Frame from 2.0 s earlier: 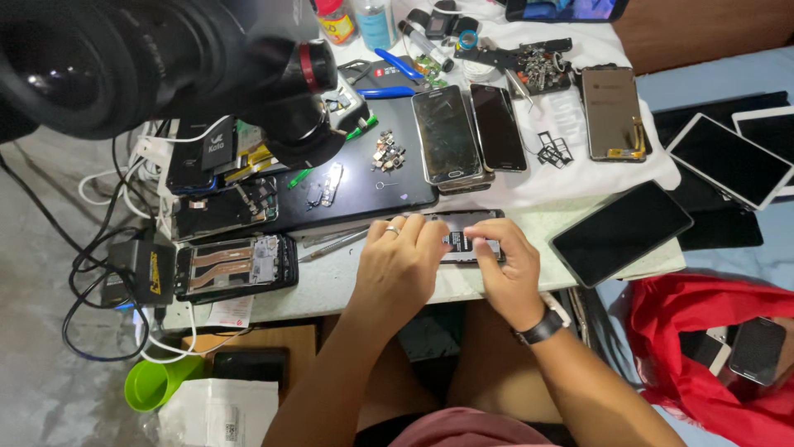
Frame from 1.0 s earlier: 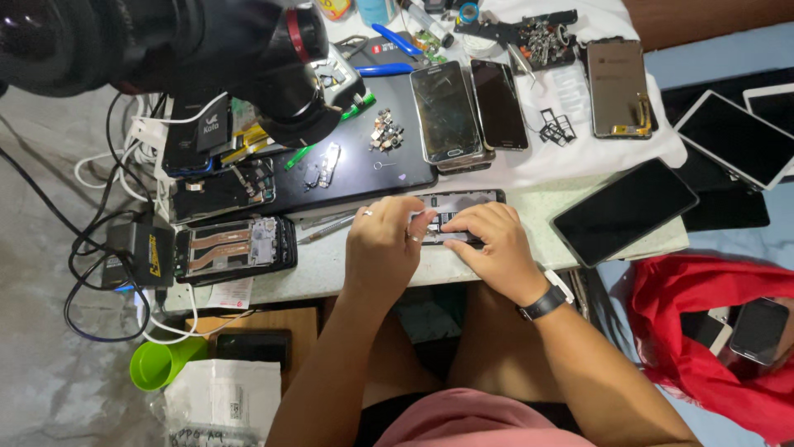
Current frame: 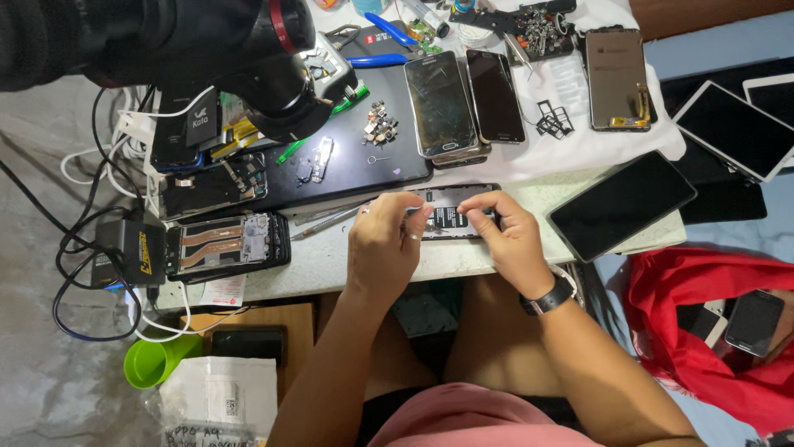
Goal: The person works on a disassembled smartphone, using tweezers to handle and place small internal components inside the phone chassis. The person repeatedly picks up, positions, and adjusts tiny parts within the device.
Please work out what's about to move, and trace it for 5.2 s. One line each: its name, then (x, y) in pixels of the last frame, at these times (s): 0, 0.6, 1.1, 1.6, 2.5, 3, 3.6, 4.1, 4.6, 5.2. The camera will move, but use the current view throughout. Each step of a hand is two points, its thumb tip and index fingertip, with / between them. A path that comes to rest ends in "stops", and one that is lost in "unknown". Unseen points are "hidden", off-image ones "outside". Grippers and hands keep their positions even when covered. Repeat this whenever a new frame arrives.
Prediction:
small narrow phone circuit board: (444, 215) (449, 217) (473, 235) hidden hidden (475, 224) hidden hidden hidden hidden
left hand: (428, 208)/(416, 205) (447, 215)/(437, 206) (454, 237)/(461, 225) (457, 245)/(462, 226) (456, 249)/(462, 237) (453, 234)/(468, 203) (469, 245)/(467, 228) (460, 228)/(454, 223) (455, 245)/(456, 232) (456, 234)/(470, 211)
right hand: (469, 213)/(466, 209) (472, 228)/(459, 221) (462, 240)/(461, 232) (455, 247)/(458, 223) (451, 253)/(461, 242) (478, 241)/(475, 200) (419, 255)/(413, 232) (470, 241)/(464, 234) (461, 251)/(455, 229) (459, 241)/(458, 226)

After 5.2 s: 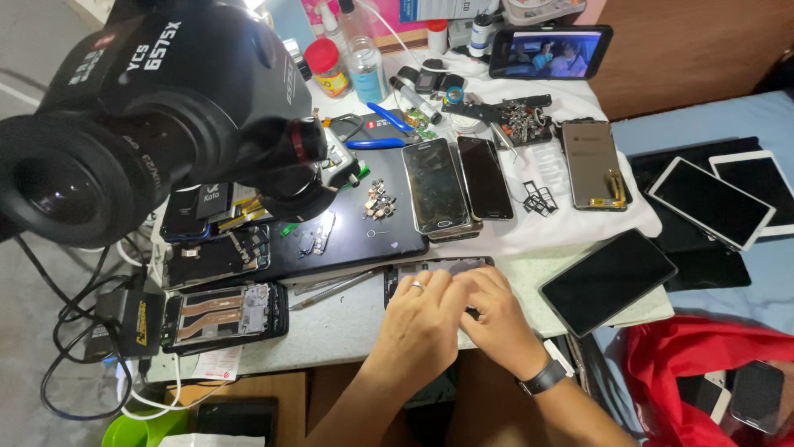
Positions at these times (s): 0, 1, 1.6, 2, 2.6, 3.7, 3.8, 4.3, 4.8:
small narrow phone circuit board: hidden (437, 289) (437, 291) (438, 291) (420, 290) (470, 292) (472, 292) (480, 301) (496, 312)
left hand: (453, 306)/(465, 286) (439, 286)/(424, 272) (427, 274)/(411, 269) (427, 278)/(416, 273) (398, 270)/(386, 268) (470, 296)/(463, 283) (468, 294)/(465, 283) (468, 300)/(475, 283) (473, 311)/(488, 298)
right hand: (455, 309)/(454, 294) (454, 314)/(453, 299) (457, 302)/(459, 296) (453, 310)/(455, 301) (447, 302)/(448, 295) (483, 311)/(482, 282) (482, 310)/(481, 284) (480, 309)/(477, 293) (482, 312)/(480, 295)

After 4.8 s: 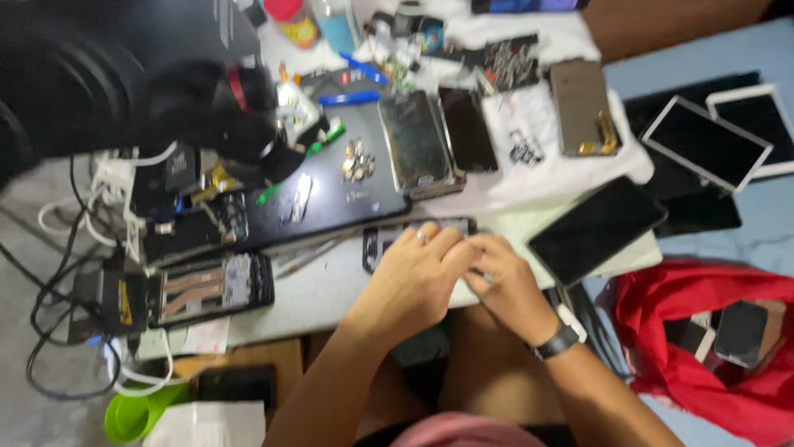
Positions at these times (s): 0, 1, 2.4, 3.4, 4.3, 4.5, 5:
small narrow phone circuit board: (478, 272) hidden hidden hidden (472, 247) (471, 247) (442, 243)
left hand: (451, 272)/(466, 258) (471, 283)/(476, 273) (469, 263)/(469, 255) (463, 260)/(474, 233) (460, 253)/(461, 242) (465, 255)/(466, 230) (444, 237)/(429, 233)
right hand: (466, 273)/(463, 256) (453, 270)/(457, 255) (463, 273)/(461, 266) (460, 262)/(464, 255) (490, 247)/(496, 208) (488, 247)/(493, 209) (485, 243)/(487, 216)

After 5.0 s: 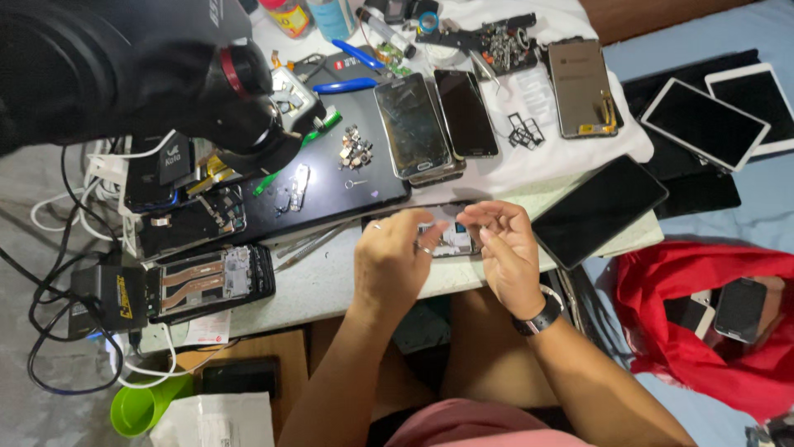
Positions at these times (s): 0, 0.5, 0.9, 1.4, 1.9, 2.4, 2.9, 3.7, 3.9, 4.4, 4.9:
small narrow phone circuit board: (440, 231) (423, 239) (430, 241) (416, 236) hidden hidden hidden hidden hidden hidden hidden
left hand: (443, 225)/(427, 221) (404, 216)/(395, 216) (415, 217)/(409, 219) (431, 221)/(424, 214) (445, 224)/(440, 220) (464, 255)/(483, 234) (467, 238)/(473, 224) (467, 234)/(468, 223) (472, 246)/(477, 234) (463, 239)/(467, 224) (464, 233)/(465, 220)
right hand: (485, 232)/(487, 205) (460, 239)/(460, 234) (460, 243)/(456, 238) (483, 233)/(488, 204) (480, 235)/(481, 209) (458, 250)/(465, 221) (463, 244)/(463, 242) (460, 246)/(457, 231) (461, 243)/(466, 225) (459, 242)/(463, 230) (458, 243)/(459, 236)

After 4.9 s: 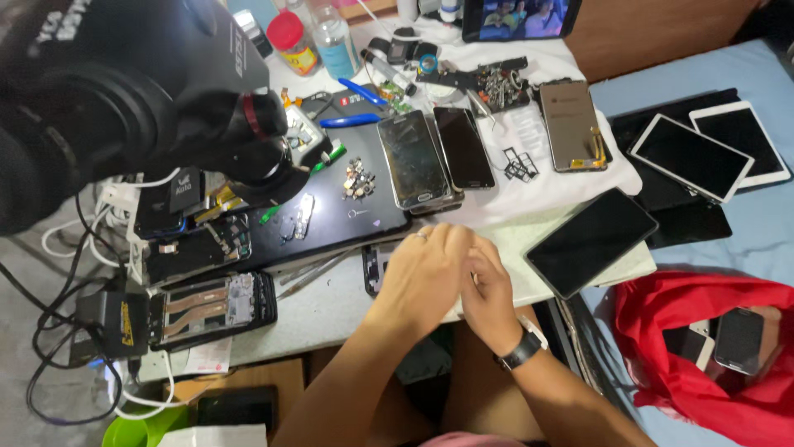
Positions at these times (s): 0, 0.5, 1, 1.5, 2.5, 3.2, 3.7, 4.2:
small narrow phone circuit board: hidden (469, 268) (471, 276) (473, 262) (429, 249) (415, 261) (419, 260) (449, 254)
left hand: (459, 259)/(459, 246) (461, 258)/(455, 251) (457, 262)/(466, 248) (454, 259)/(458, 248) (434, 240)/(420, 243) (401, 232)/(393, 241) (423, 238)/(410, 242) (451, 248)/(442, 245)
right hand: (453, 267)/(454, 261) (453, 270)/(452, 256) (452, 269)/(461, 258) (456, 272)/(464, 240) (469, 264)/(459, 253) (451, 260)/(456, 253) (475, 246)/(467, 241) (473, 261)/(462, 241)

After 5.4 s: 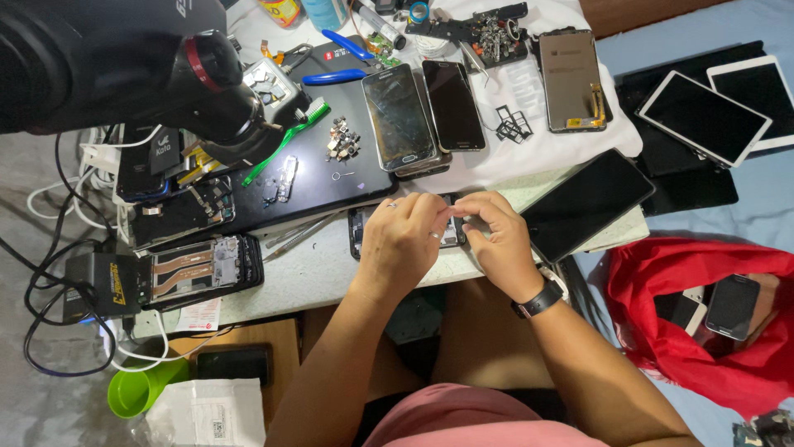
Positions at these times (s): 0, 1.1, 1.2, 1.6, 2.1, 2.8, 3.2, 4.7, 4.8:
small narrow phone circuit board: (447, 221) (482, 239) (489, 237) hidden hidden hidden hidden hidden hidden
left hand: (452, 212)/(439, 212) (461, 233)/(471, 222) (463, 234)/(476, 220) (466, 222)/(464, 214) (465, 238)/(465, 224) (457, 227)/(457, 219) (468, 229)/(467, 220) (469, 219)/(465, 211) (470, 225)/(476, 198)
right hand: (468, 227)/(456, 208) (455, 240)/(460, 213) (464, 232)/(468, 204) (462, 236)/(457, 218) (453, 242)/(459, 226) (457, 232)/(465, 216) (456, 235)/(468, 214) (460, 242)/(468, 222) (457, 241)/(469, 214)

